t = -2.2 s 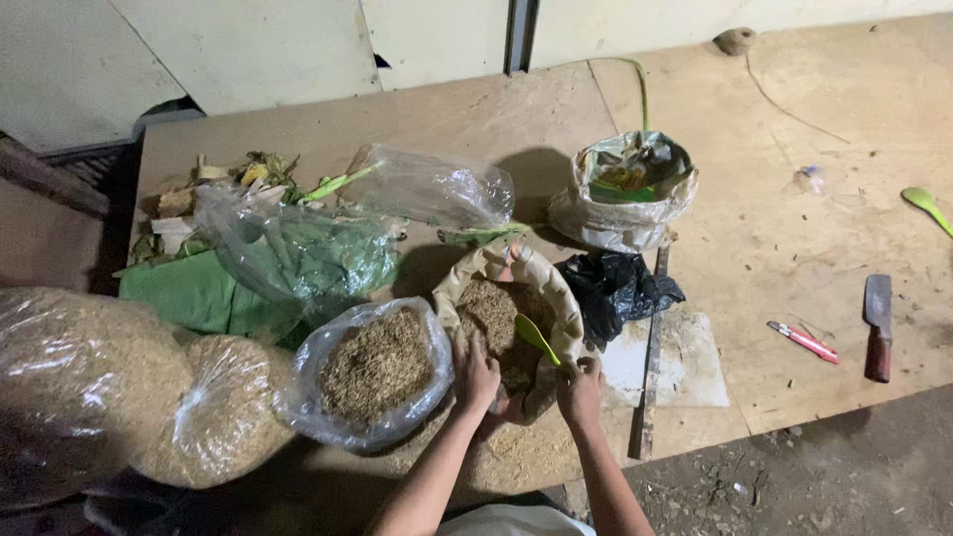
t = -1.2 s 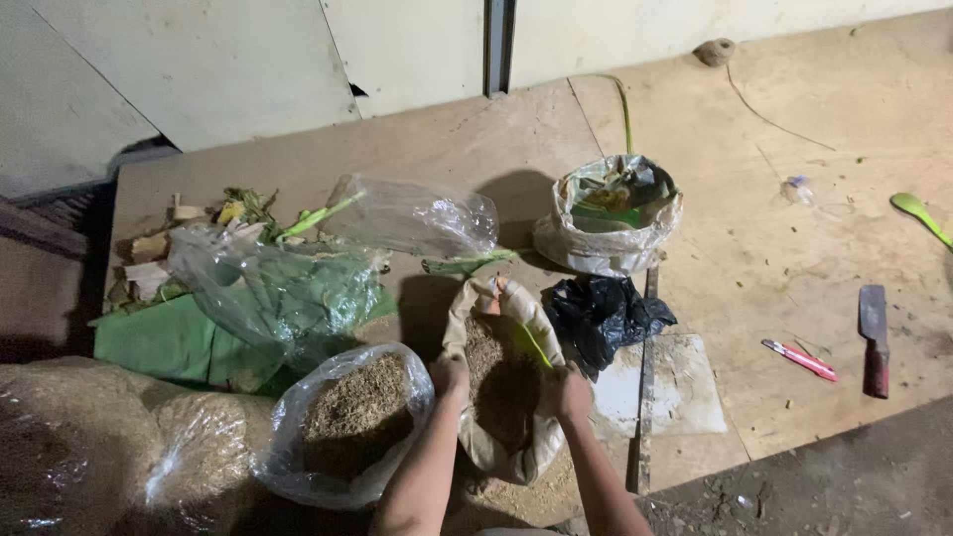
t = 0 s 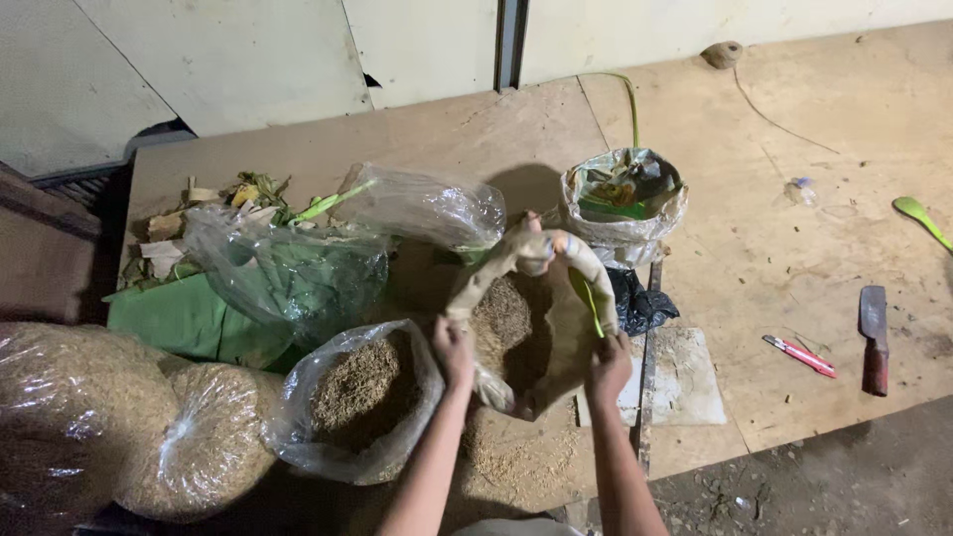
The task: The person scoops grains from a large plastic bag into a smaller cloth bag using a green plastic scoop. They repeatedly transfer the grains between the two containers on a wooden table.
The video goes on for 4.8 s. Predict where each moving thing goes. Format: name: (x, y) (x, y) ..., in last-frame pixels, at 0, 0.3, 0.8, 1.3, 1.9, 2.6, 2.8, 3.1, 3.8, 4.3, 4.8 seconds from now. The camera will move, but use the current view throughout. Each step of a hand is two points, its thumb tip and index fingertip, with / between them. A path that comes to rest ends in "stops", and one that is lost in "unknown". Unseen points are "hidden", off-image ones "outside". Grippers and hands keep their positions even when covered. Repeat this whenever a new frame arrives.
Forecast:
green plastic scoop: (588, 299) (564, 303) (543, 304) (566, 316) (554, 340) (502, 369) (511, 370) (516, 358) (463, 334) (388, 351) (380, 350)
beige grain sack: (529, 316) (521, 315) (518, 314) (533, 340) (533, 341) (510, 334) (511, 340) (504, 339) (496, 337) stops
left hand: (462, 319)/(466, 321) (454, 321)/(449, 309) (477, 302)/(458, 298) (493, 347)/(496, 341) (481, 338)/(467, 309) (478, 370)/(451, 330) (482, 372)/(449, 338) (481, 375)/(457, 340) (387, 371)/(398, 359) (298, 407)/(304, 391) (294, 407)/(301, 393)
right hand: (592, 340)/(594, 329) (578, 341)/(576, 334) (560, 345)/(559, 333) (576, 358)/(579, 348) (559, 373)/(563, 374) (509, 384)/(502, 394) (513, 385)/(505, 384) (521, 377)/(511, 378) (481, 367)/(467, 376) (406, 384)/(397, 395) (398, 383)/(391, 388)

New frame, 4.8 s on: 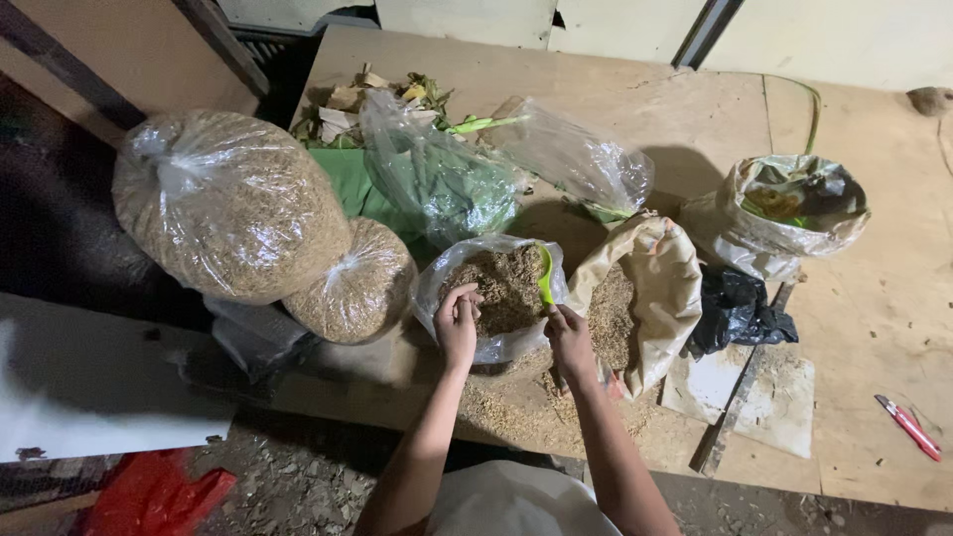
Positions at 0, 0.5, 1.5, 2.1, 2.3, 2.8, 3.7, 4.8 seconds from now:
green plastic scoop: (545, 277) (547, 268) (656, 344) (711, 355) (706, 356) (700, 364) (625, 342) (547, 277)
left hand: (467, 297)/(477, 287) (501, 289)/(512, 281) (595, 342)/(561, 327) (582, 334)/(557, 323) (585, 332)/(562, 323) (604, 370)/(601, 375) (583, 358)/(574, 349) (485, 288)/(493, 281)
right hand: (554, 310)/(541, 314) (562, 309)/(563, 309) (649, 377)/(641, 367) (689, 384)/(674, 367) (687, 385)/(674, 370) (675, 382)/(665, 372) (631, 359)/(631, 366) (565, 305)/(562, 313)

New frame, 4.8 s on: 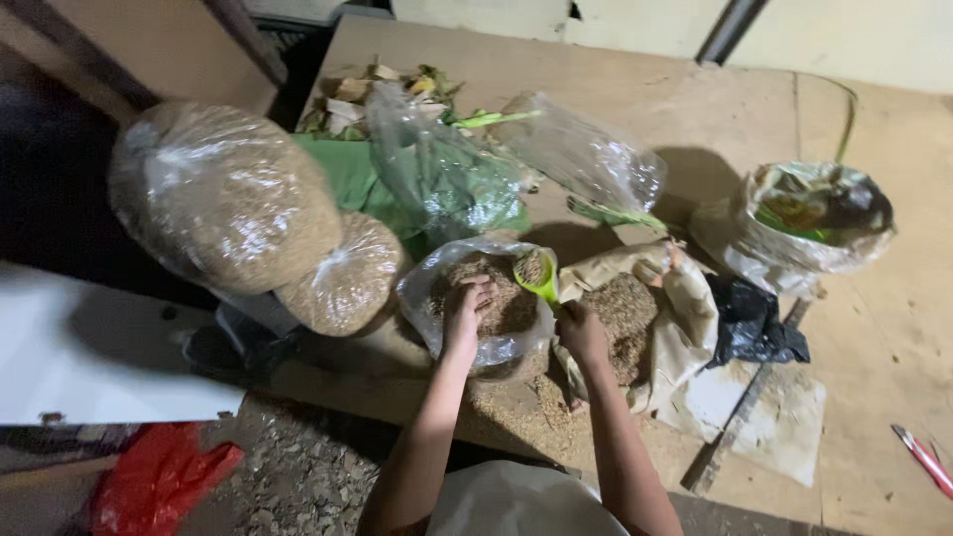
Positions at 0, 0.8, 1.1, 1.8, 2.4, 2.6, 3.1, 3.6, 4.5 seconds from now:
green plastic scoop: (542, 278) (550, 273) (629, 301) (633, 353) (632, 344) (642, 343) (658, 316) (558, 271) (645, 302)
left hand: (475, 287)/(484, 281) (506, 275)/(519, 272) (588, 300)/(596, 298) (615, 340)/(595, 327) (617, 339)/(617, 324) (616, 332)/(625, 323) (597, 312)/(607, 313) (491, 284)/(495, 287) (577, 317)/(581, 318)
right hand: (559, 308)/(556, 316) (566, 322)/(566, 310) (633, 347)/(638, 336) (632, 383)/(630, 384) (634, 375)/(632, 353) (642, 363)/(645, 352) (655, 349)/(659, 329) (572, 316)/(571, 290) (643, 354)/(650, 326)

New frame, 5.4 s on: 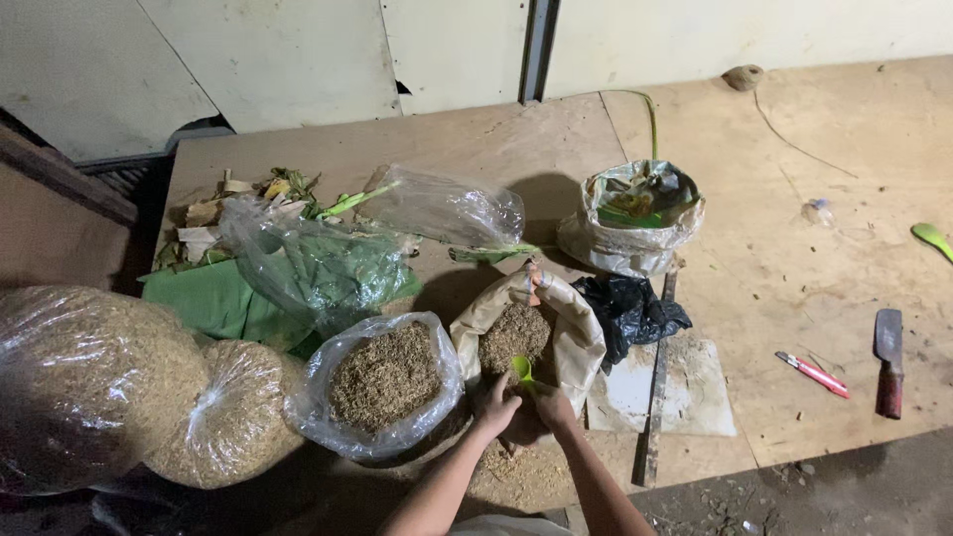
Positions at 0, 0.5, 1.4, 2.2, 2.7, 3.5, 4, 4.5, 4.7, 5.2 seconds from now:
green plastic scoop: (523, 369) (534, 356) (416, 327) (500, 318) (536, 372) (541, 358) (492, 321) (387, 342) (414, 315) (472, 277)
open clear plastic bag of grain: (378, 384) (378, 384) (378, 384) (378, 384) (378, 384) (378, 384) (378, 384) (378, 384) (380, 374) (394, 373)
left hand: (521, 395)/(507, 364) (515, 379)/(504, 347) (366, 367)/(356, 344) (447, 355)/(446, 356) (518, 385)/(496, 354) (509, 362)/(509, 340) (452, 343)/(463, 331) (346, 374)/(342, 357) (324, 374)/(292, 348) (297, 350)/(301, 353)
right hand: (527, 382)/(520, 380) (549, 384)/(541, 368) (448, 364)/(437, 338) (520, 367)/(518, 344) (548, 407)/(552, 382) (554, 386)/(549, 369) (513, 357)/(507, 338) (430, 372)/(416, 350) (434, 362)/(441, 339) (460, 327)/(464, 315)

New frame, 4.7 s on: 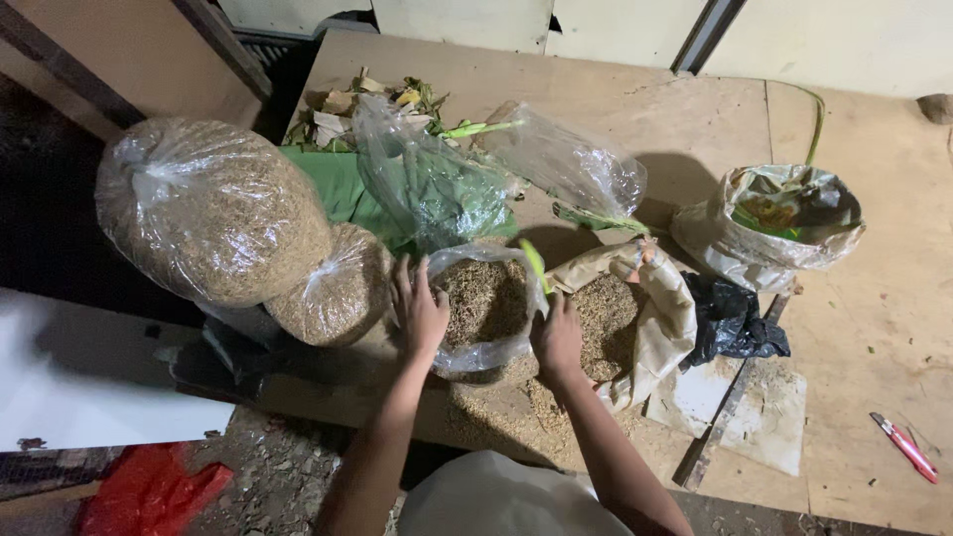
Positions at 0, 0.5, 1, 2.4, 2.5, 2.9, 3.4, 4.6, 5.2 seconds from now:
green plastic scoop: (535, 264) (597, 245) (571, 236) (508, 273) (504, 267) (606, 271) (635, 349) (618, 346) (640, 316)
open clear plastic bag of grain: (479, 308) (486, 312) (481, 301) (465, 323) stops
left hand: (442, 291)/(423, 258) (414, 262)/(416, 266) (432, 267)/(433, 275) (497, 370)/(496, 366) (505, 370)/(503, 365) (584, 354)/(569, 358) (586, 363)/(560, 337) (589, 354)/(564, 326) (610, 323)/(615, 314)
right hand: (540, 313)/(553, 295) (570, 290)/(576, 279) (558, 289)/(556, 281) (529, 312)/(531, 306) (532, 310)/(531, 302) (598, 314)/(602, 315) (636, 379)/(640, 376) (627, 356)/(615, 358) (651, 346)/(636, 348)

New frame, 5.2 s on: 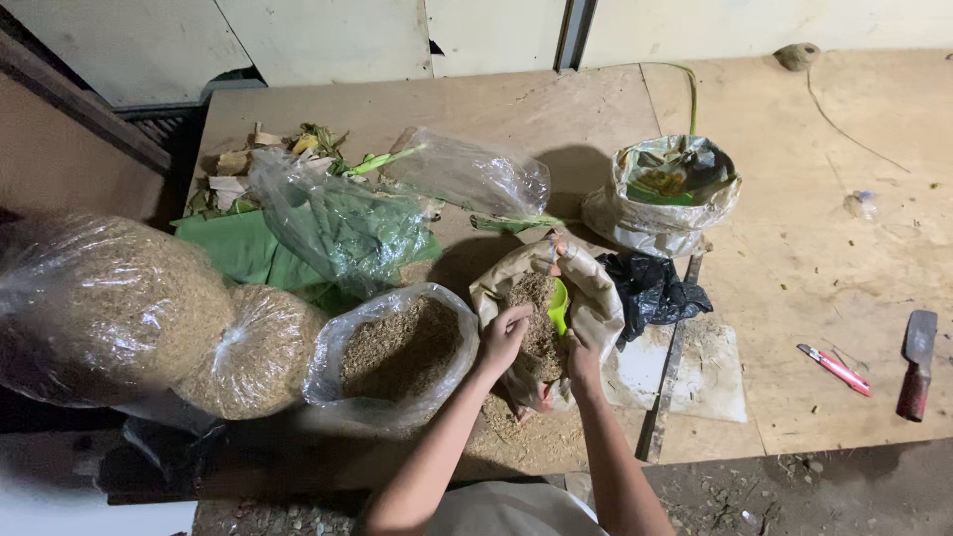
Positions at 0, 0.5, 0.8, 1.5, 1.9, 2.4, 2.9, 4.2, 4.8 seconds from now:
green plastic scoop: (557, 305) (475, 287) (415, 313) (504, 296) (558, 324) (545, 345) (535, 338) (430, 298) (464, 295)
beige grain sack: (546, 316) (546, 316) (546, 316) (546, 316) (549, 311) (549, 316) (544, 310) (523, 314) (523, 314)
left hand: (526, 319)/(531, 309) (408, 308)/(404, 293) (353, 314)/(355, 309) (447, 317)/(449, 319) (533, 354)/(521, 329) (537, 357)/(510, 327) (540, 353)/(522, 330) (365, 311)/(372, 306) (390, 322)/(391, 310)
right hand: (572, 331)/(560, 336) (497, 316)/(487, 326) (434, 334)/(436, 343) (506, 345)/(505, 345) (562, 355)/(568, 349) (552, 362)/(550, 355) (549, 359)/(545, 349) (458, 330)/(450, 315) (485, 339)/(489, 322)

